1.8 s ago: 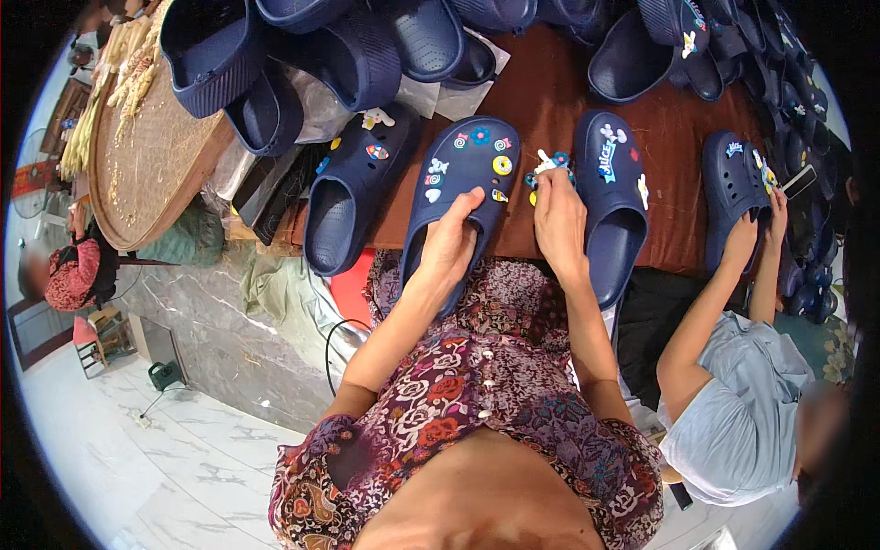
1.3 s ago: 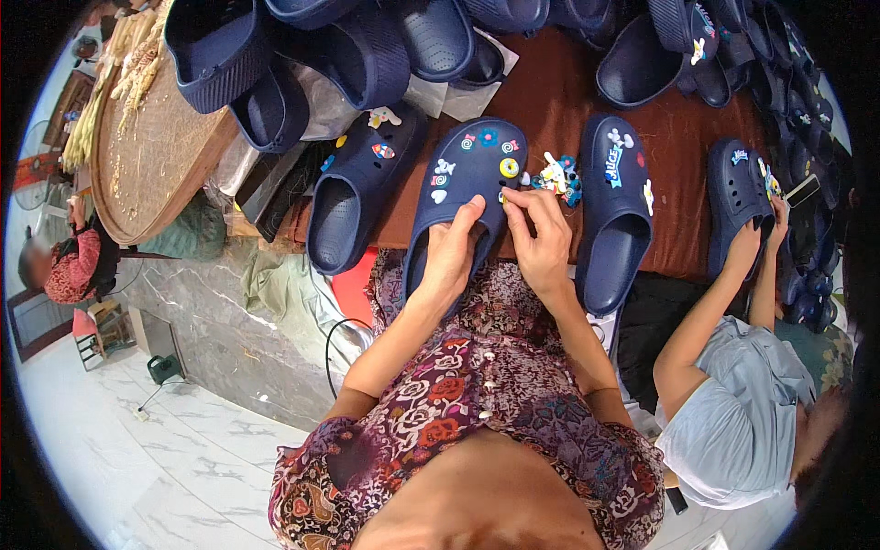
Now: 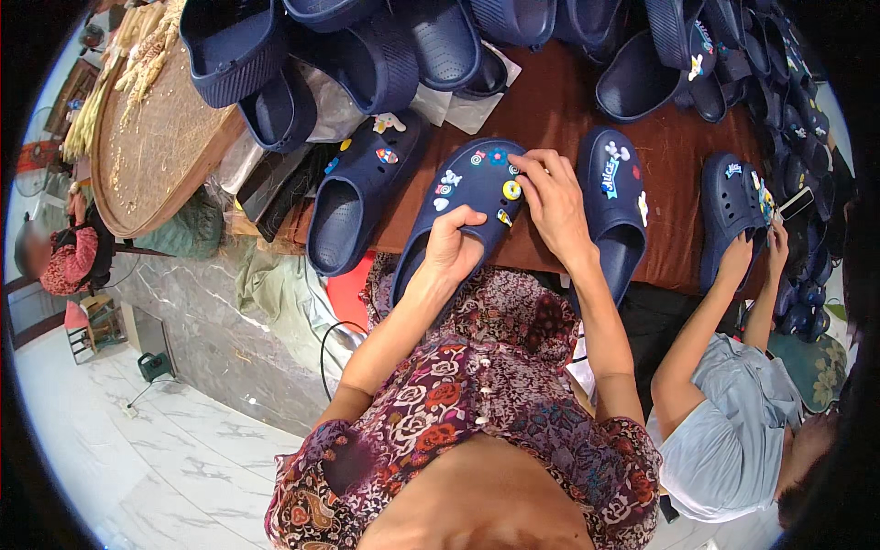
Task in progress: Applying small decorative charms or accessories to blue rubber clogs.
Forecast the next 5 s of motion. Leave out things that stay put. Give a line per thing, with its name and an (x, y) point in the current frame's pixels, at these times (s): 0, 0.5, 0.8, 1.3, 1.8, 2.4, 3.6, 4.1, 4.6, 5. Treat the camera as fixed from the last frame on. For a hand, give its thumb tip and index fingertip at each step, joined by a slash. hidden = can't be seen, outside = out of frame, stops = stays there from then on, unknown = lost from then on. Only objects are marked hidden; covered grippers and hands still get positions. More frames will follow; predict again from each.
blue flower charm: (498, 157) (498, 157) (498, 157) (498, 157) (503, 168) (538, 157) hidden hidden hidden hidden
white bear charm: (450, 179) (450, 179) (450, 179) (450, 179) (450, 179) (450, 179) (458, 185) (509, 175) (552, 168) hidden
left hand: (482, 218)/(493, 183) (479, 225)/(490, 188) (479, 221)/(496, 187) (482, 228)/(498, 188) (482, 230)/(498, 195) (482, 220)/(492, 188) (468, 215)/(470, 193) (474, 217)/(475, 192) (451, 205)/(458, 191) (438, 207)/(453, 200)
right hand: (523, 178)/(517, 161) (522, 177)/(518, 166) (530, 184)/(525, 165) (512, 175)/(515, 153) (503, 170)/(513, 159) (540, 160)/(548, 149) (467, 193)/(458, 173) (476, 159)/(476, 155) (556, 164)/(561, 162) (509, 176)/(508, 166)

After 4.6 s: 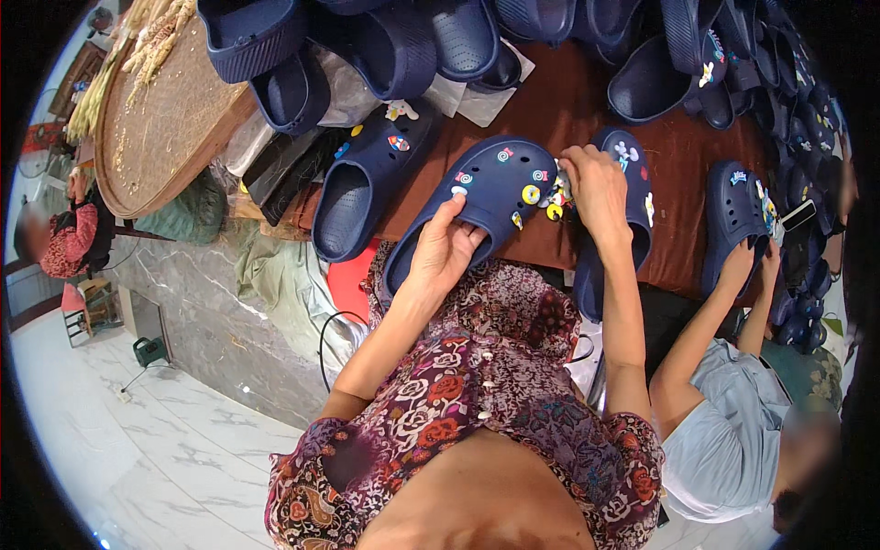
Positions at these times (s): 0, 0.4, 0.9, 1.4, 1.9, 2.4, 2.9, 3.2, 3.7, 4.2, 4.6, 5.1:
white heart charm: (458, 192) (458, 192) (458, 192) (458, 190) (488, 177) (517, 164) (545, 152) hidden hidden hidden hidden hidden
left hand: (460, 196)/(467, 183) (447, 197)/(461, 191) (450, 200)/(460, 191) (446, 202)/(456, 194) (453, 206)/(459, 191) (450, 209)/(458, 194) (449, 198)/(460, 190) (471, 193)/(480, 180) (490, 196)/(500, 179) (488, 216)/(508, 182) stops
right hand: (566, 161)/(571, 159) (520, 169)/(519, 160) (477, 187)/(471, 171) (462, 199)/(455, 185) (458, 198)/(460, 187) (459, 204)/(462, 191) (543, 155)/(549, 142) (566, 172)/(566, 161) (532, 193)/(544, 190) (528, 175)/(557, 167) (523, 178)/(561, 173) (529, 169)/(559, 167)

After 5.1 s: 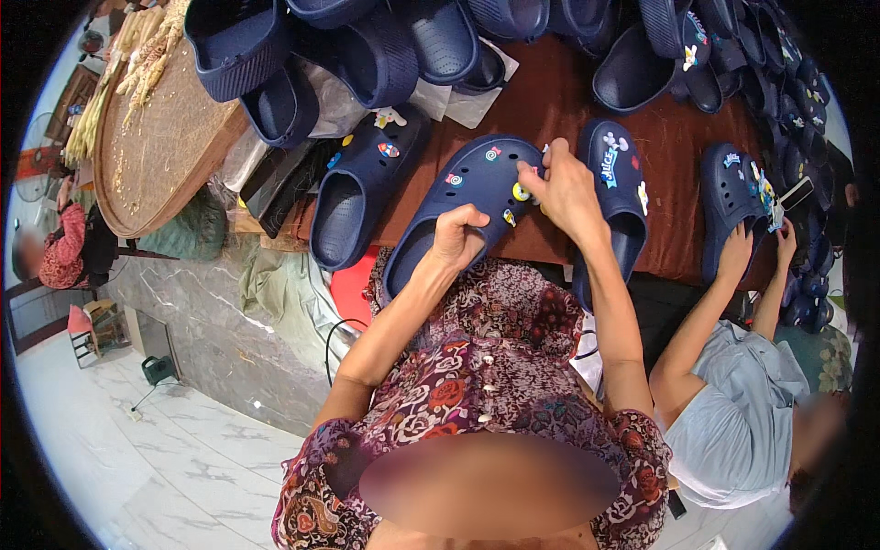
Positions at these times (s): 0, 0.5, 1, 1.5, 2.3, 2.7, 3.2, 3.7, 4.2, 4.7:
navy clog with candy and bee charms: (461, 214) (458, 211) (461, 210) (524, 177) (679, 204) (672, 182) (663, 170) stops
navy clog with Alice and red charms: (615, 210) (615, 210) (615, 210) (615, 210) (615, 210) (604, 216) (590, 222) (484, 219) stops
left hand: (480, 216)/(499, 187) (481, 213)/(497, 182) (473, 209)/(480, 194) (508, 179)/(524, 159) (570, 256)/(573, 219) (587, 253)/(570, 195) (544, 240)/(548, 184) (446, 250)/(434, 199) (445, 238)/(435, 192) (473, 166)/(445, 129)
right hand: (519, 166)/(549, 162) (544, 164)/(548, 161) (563, 169)/(564, 153) (489, 264)/(530, 217) (691, 233)/(680, 217) (688, 206)/(672, 201) (676, 194)/(666, 188) (666, 188)/(673, 182) (514, 153)/(516, 137) (490, 144)/(495, 111)

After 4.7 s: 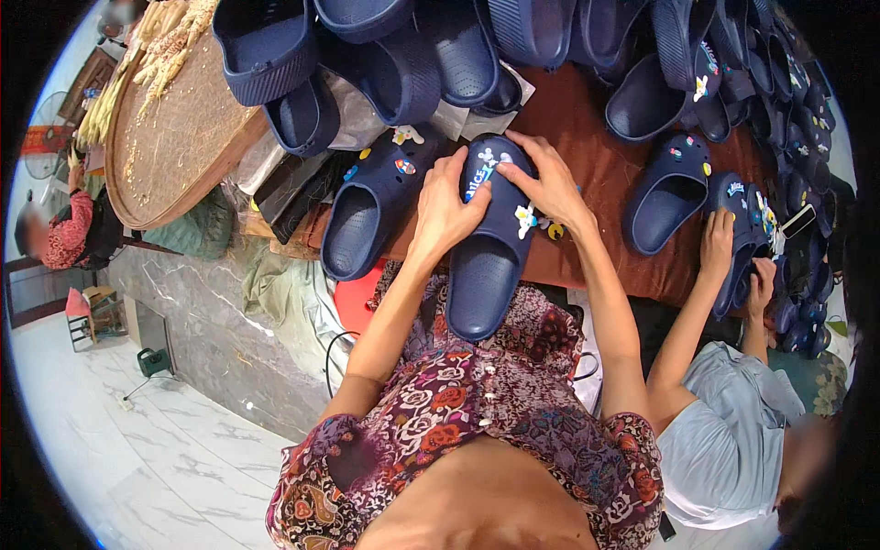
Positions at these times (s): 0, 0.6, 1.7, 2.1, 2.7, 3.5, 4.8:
gray mouse-head charm: (487, 157) (487, 157) (497, 167) (564, 182) hidden hidden hidden
left hand: (485, 187)/(460, 149) (487, 181)/(467, 149) (488, 182)/(476, 154) (469, 184)/(468, 166) (462, 249)/(464, 228) (484, 181)/(505, 170) (494, 201)/(498, 188)
right hand: (502, 167)/(509, 134) (507, 167)/(501, 139) (505, 168)/(508, 160) (565, 183)/(567, 178) (520, 187)/(537, 165) (503, 166)/(521, 144) (583, 165)/(580, 154)

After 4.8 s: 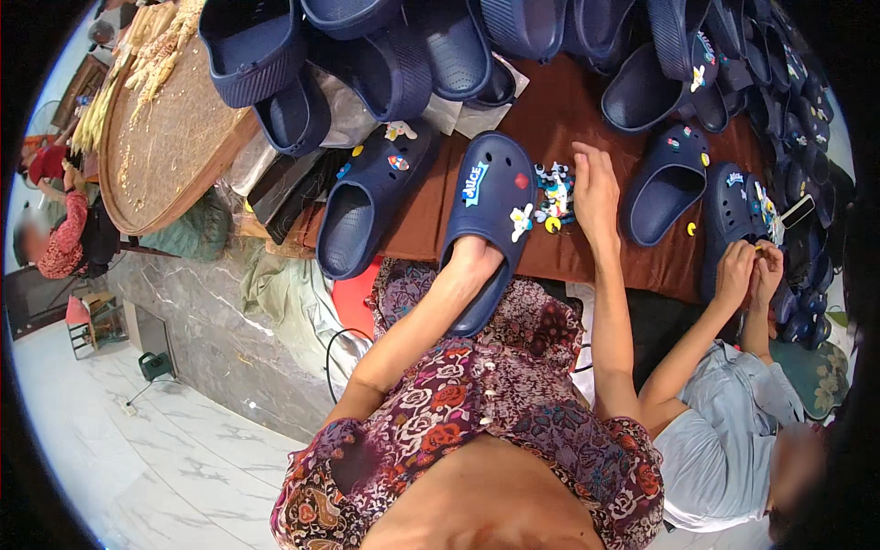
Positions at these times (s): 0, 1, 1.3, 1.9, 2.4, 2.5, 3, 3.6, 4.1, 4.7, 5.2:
navy clog with Alice and red charms: (484, 231) (490, 225) (532, 201) (683, 172) (691, 143) stops
navy clog with Alice and candy charms: (523, 21) (523, 21) (523, 21) (523, 21) (523, 21) (523, 21) (523, 21) (548, 27) (529, 213) (483, 233) (484, 231)
left hand: (492, 194)/(496, 180) (479, 218)/(494, 203) (510, 194)/(530, 178) (534, 223)/(548, 202) (486, 177)/(493, 150) (489, 164)/(493, 137) (460, 130)/(455, 108) (451, 124)/(450, 105) (487, 215)/(476, 164) (461, 236)/(447, 192) (476, 277)/(475, 267)
right hand: (582, 157)/(578, 146) (544, 208)/(551, 193) (518, 276)/(555, 235) (669, 216)/(670, 206) (695, 163)/(688, 167) (695, 176)/(694, 181) (576, 58)/(541, 61) (567, 110)/(560, 91) (521, 308)/(532, 278) (491, 321)/(505, 298) (558, 232)/(563, 217)

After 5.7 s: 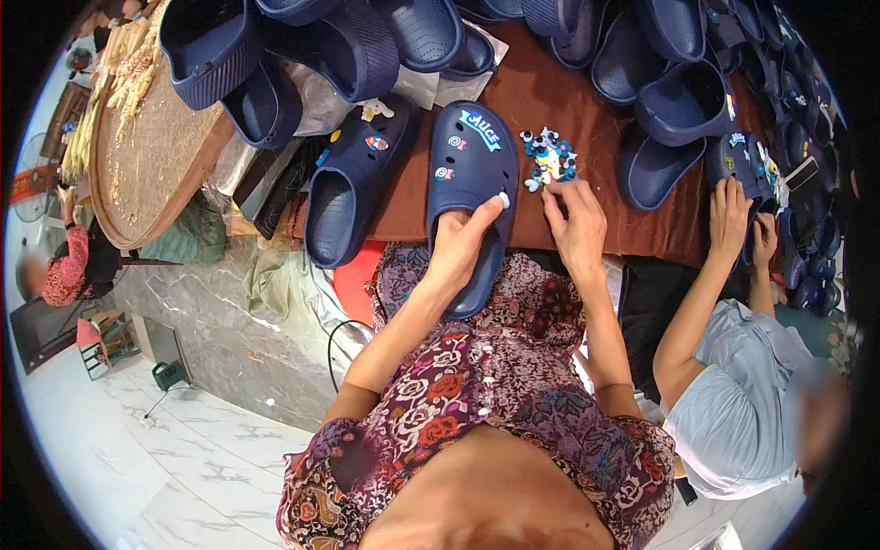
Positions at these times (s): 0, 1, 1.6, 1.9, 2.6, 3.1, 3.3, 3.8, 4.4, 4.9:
round yellow charm: (537, 193) (507, 174) (506, 177) stops
left hand: (500, 200)/(493, 181) (495, 205)/(491, 185) (495, 205)/(490, 183) (496, 206)/(490, 182) (497, 203)/(491, 182) (497, 204)/(490, 182) (496, 205)/(491, 184) (497, 204)/(490, 179) (497, 200)/(502, 197) (494, 204)/(501, 210)
right hand: (547, 198)/(553, 187) (516, 173)/(512, 164) (513, 177)/(506, 168) (514, 177)/(509, 174) (521, 178)/(514, 162) (514, 187)/(509, 169) (514, 186)/(508, 167) (512, 187)/(514, 170) (516, 182)/(515, 166) (504, 181)/(512, 173)

